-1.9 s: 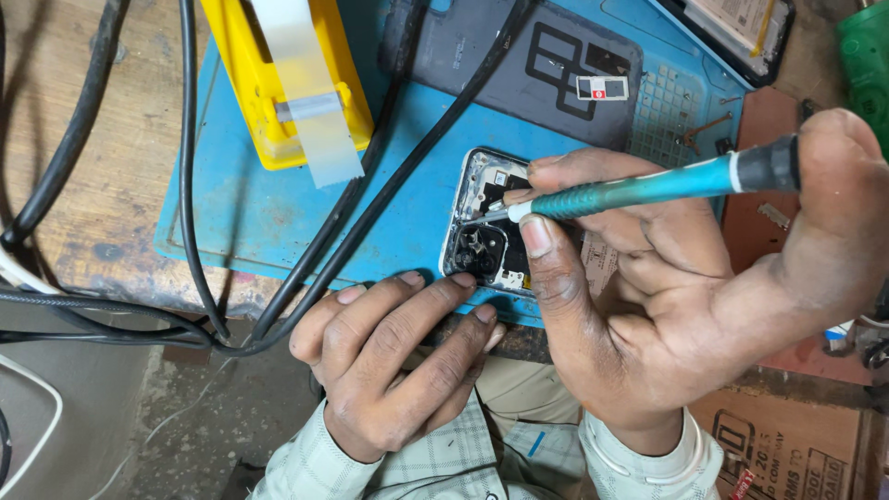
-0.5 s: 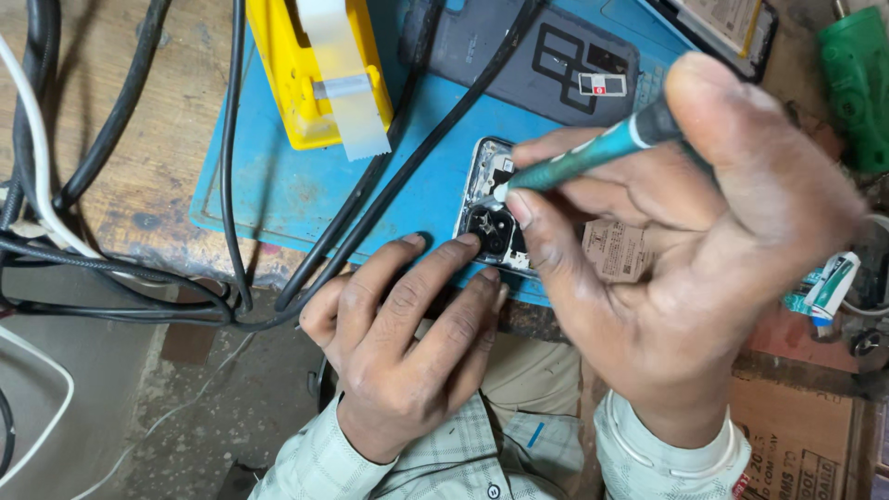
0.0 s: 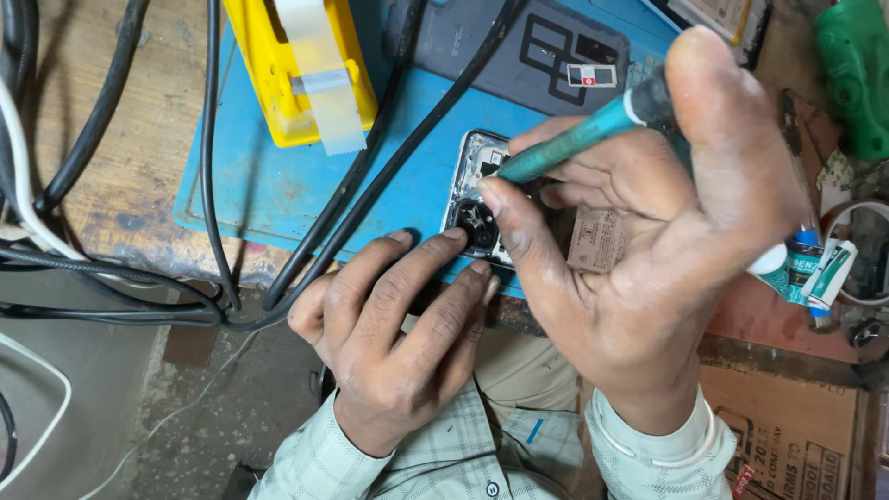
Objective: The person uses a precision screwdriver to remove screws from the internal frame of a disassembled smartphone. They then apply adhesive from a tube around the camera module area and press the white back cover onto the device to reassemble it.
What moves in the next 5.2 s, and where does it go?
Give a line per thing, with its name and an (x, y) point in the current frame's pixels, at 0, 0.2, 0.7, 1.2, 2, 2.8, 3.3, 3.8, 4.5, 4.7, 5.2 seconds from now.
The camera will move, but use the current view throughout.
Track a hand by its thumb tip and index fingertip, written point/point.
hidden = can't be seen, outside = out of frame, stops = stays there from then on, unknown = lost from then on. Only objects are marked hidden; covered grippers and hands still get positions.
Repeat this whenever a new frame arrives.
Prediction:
teal precision screwdriver: (576, 139) (699, 186) (717, 280) (723, 302) (646, 90) (605, 82) (528, 97) (555, 85) (554, 87) (638, 52) (586, 41)
left hand: (491, 293)/(480, 268) (489, 311)/(483, 278) (493, 329)/(485, 296) (496, 326)/(486, 293) (541, 307)/(477, 228) (539, 297)/(468, 222) (549, 298)/(475, 223) (556, 309)/(474, 239) (557, 298)/(474, 244) (563, 305)/(473, 243) (567, 296)/(478, 244)
right hand: (518, 206)/(726, 90) (611, 233)/(836, 159) (640, 297)/(756, 238) (599, 316)/(621, 281) (561, 138)/(772, 82) (533, 138)/(709, 51) (517, 153)/(672, 51) (523, 148)/(684, 42) (546, 145)/(723, 58) (655, 101)/(815, 42) (698, 45)/(713, 53)

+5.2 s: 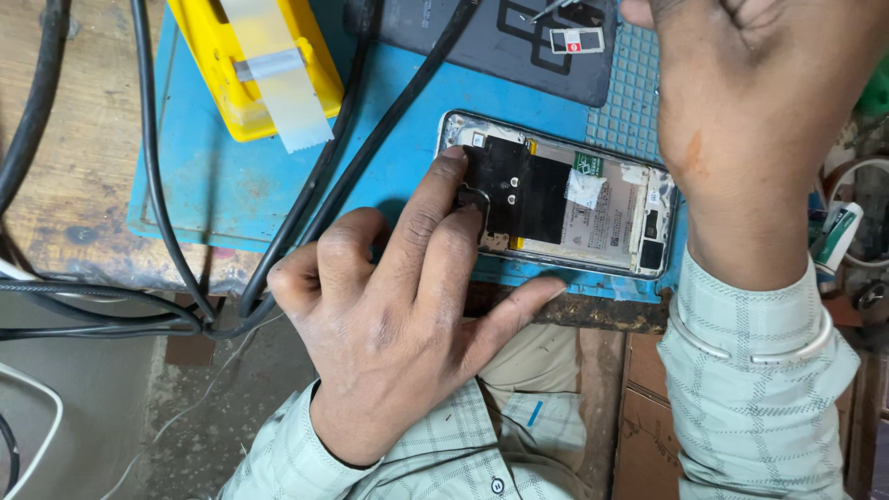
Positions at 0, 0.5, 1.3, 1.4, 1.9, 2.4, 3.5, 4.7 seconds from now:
teal precision screwdriver: (558, 7) (695, 48) (707, 168) (697, 169) (703, 179) (716, 239) (670, 116) (848, 247)
left hand: (555, 277)/(458, 230) (523, 258)/(451, 189) (511, 284)/(497, 252) (513, 287)/(496, 253) (511, 284)/(504, 249) (507, 280)/(498, 253) (449, 305)/(427, 304) (440, 296)/(427, 294)
right hand: (675, 3)/(692, 10) (729, 81)/(681, 69) (715, 191)/(757, 111) (705, 192)/(822, 72) (696, 202)/(660, 179) (654, 258)/(643, 242) (589, 142)/(612, 120) (796, 238)/(783, 242)

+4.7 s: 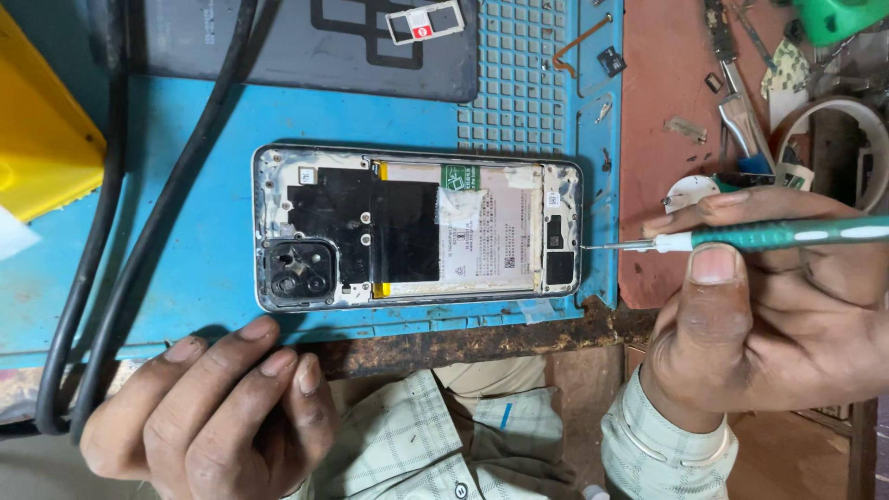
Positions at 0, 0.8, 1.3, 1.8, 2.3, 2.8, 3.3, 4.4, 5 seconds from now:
teal precision screwdriver: (778, 235) (751, 231) (737, 224) (741, 230) (744, 228) (741, 244) (741, 228) (724, 324) (649, 146)
left hand: (301, 349)/(275, 355) (403, 361)/(382, 359) (518, 346)/(518, 322) (517, 331)/(502, 331) (516, 331)/(501, 328) (515, 329)/(501, 326) (511, 334)/(500, 327) (514, 398)/(498, 369) (483, 389)/(348, 290)
right hand: (708, 231)/(704, 226) (651, 243)/(687, 217) (651, 235)/(695, 225) (655, 249)/(685, 221) (628, 248)/(683, 184) (633, 252)/(671, 213) (624, 229)/(673, 206) (649, 320)/(641, 340) (525, 198)/(725, 111)

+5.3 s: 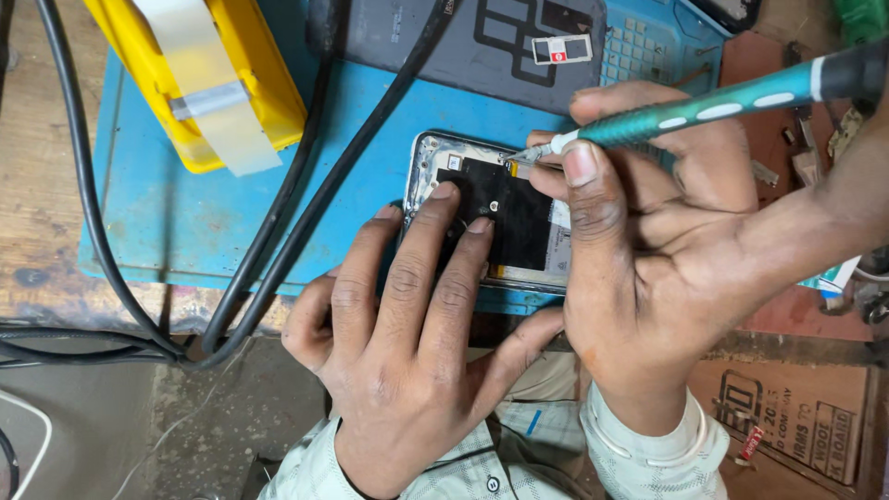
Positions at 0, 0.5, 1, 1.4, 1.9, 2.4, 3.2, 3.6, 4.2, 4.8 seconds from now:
teal precision screwdriver: (702, 110) (638, 105) (647, 51) (651, 64) (643, 77) hidden hidden (629, 2) stops
opened smartphone: (532, 218) (532, 218) (532, 218) (532, 218) (532, 218) (532, 218) (532, 218) (532, 218) (524, 211) (553, 272)
SIM tray with red sticker: (561, 50) (561, 50) (561, 50) (561, 50) (561, 50) (561, 50) (547, 30) (585, 191) (579, 201) (660, 214)
left hand: (556, 315)/(467, 231) (548, 316)/(455, 229) (541, 312)/(450, 231) (539, 308)/(447, 227) (540, 304)/(449, 226) (536, 309)/(446, 230) (536, 314)/(446, 230) (471, 344)/(447, 147) (438, 276)/(470, 81) (434, 308)/(447, 264)
right hand: (588, 148)/(772, 89) (611, 130)/(812, 38) (559, 96)/(604, 41) (575, 114)/(599, 60) (572, 147)/(592, 60) outside (545, 42)/(554, 9) (595, 216)/(594, 182) (590, 225)/(597, 193) (706, 270)/(688, 214)

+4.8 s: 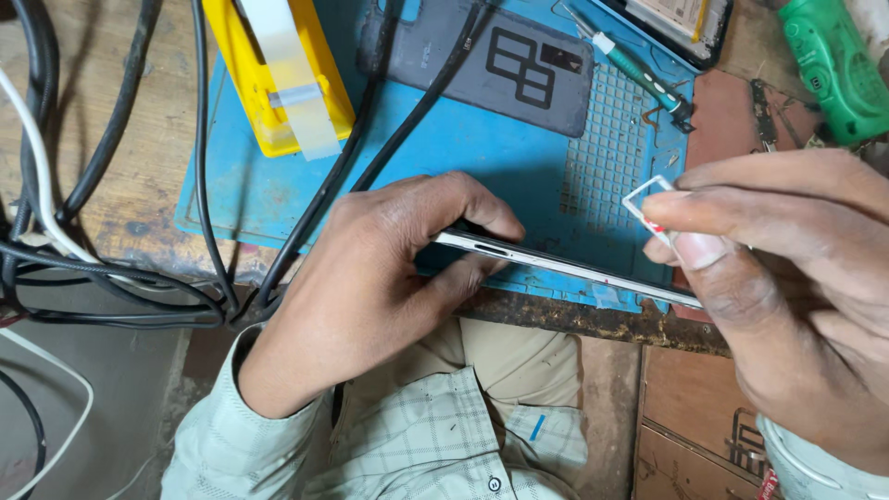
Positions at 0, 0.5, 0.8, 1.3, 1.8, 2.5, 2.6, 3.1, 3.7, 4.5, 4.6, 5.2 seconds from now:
opened smartphone: (569, 267) (543, 252) (541, 250) (542, 249) (540, 253) (509, 246) (507, 246) (544, 242) (544, 220) (544, 211) stops
SIM tray with red sticker: (656, 211) (545, 246) (523, 242) (491, 232) (493, 241) (484, 241) (481, 243) hidden hidden hidden hidden hidden
left hand: (486, 270)/(501, 232) (480, 270)/(481, 224) (479, 268)/(474, 219) (478, 268)/(478, 214) (478, 271)/(479, 219) (472, 267)/(475, 215) (473, 269)/(476, 218) (475, 258)/(475, 209) (502, 245)/(472, 101) (525, 244)/(505, 179) (524, 246)/(503, 187) (562, 293)/(531, 247)
right hand: (688, 233)/(674, 192) (552, 258)/(547, 214) (528, 244)/(531, 202) (520, 241)/(548, 209) (528, 256)/(546, 214) (522, 270)/(533, 233) (520, 268)/(521, 232) (554, 267)/(567, 184) (554, 284)/(572, 168) (831, 211)/(879, 173) (828, 218)/(871, 183) (819, 282)/(825, 276)

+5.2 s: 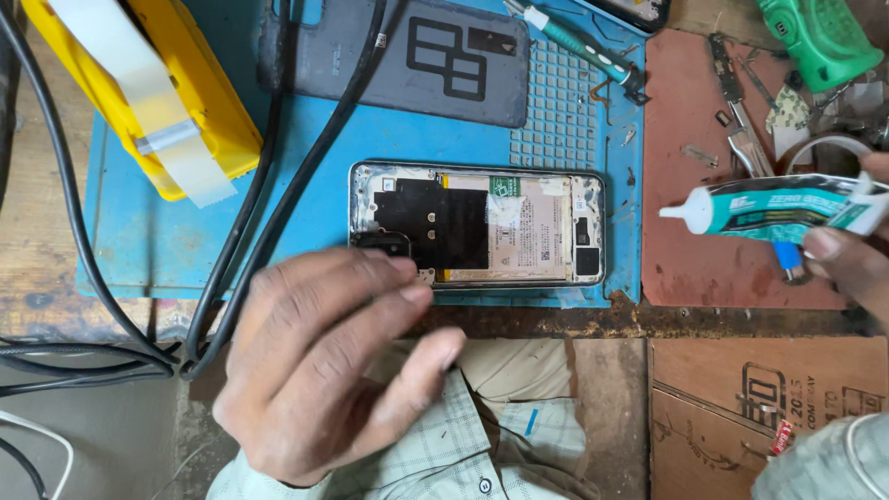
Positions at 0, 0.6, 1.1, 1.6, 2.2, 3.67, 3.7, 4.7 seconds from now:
teal and white adhesive tube: (771, 208) (670, 392) (757, 259) (673, 229) stops
strip of translucent tape: (197, 175) (197, 175) (197, 175) (197, 175) (186, 160) (190, 166) (188, 171) (347, 262)
left hand: (475, 328)/(425, 286) (626, 435)/(643, 365) (537, 360)/(429, 276) (144, 229)/outside (126, 224)/outside (100, 217)/(90, 169) (100, 216)/(92, 169) (159, 318)/(108, 290)
right hand: (803, 246)/(812, 236) (679, 372)/(717, 315) (759, 279)/(803, 259) (258, 251)/(302, 148) (167, 186)/(181, 188) (172, 192)/(190, 201) (169, 187)/(178, 204) (390, 348)/(345, 313)

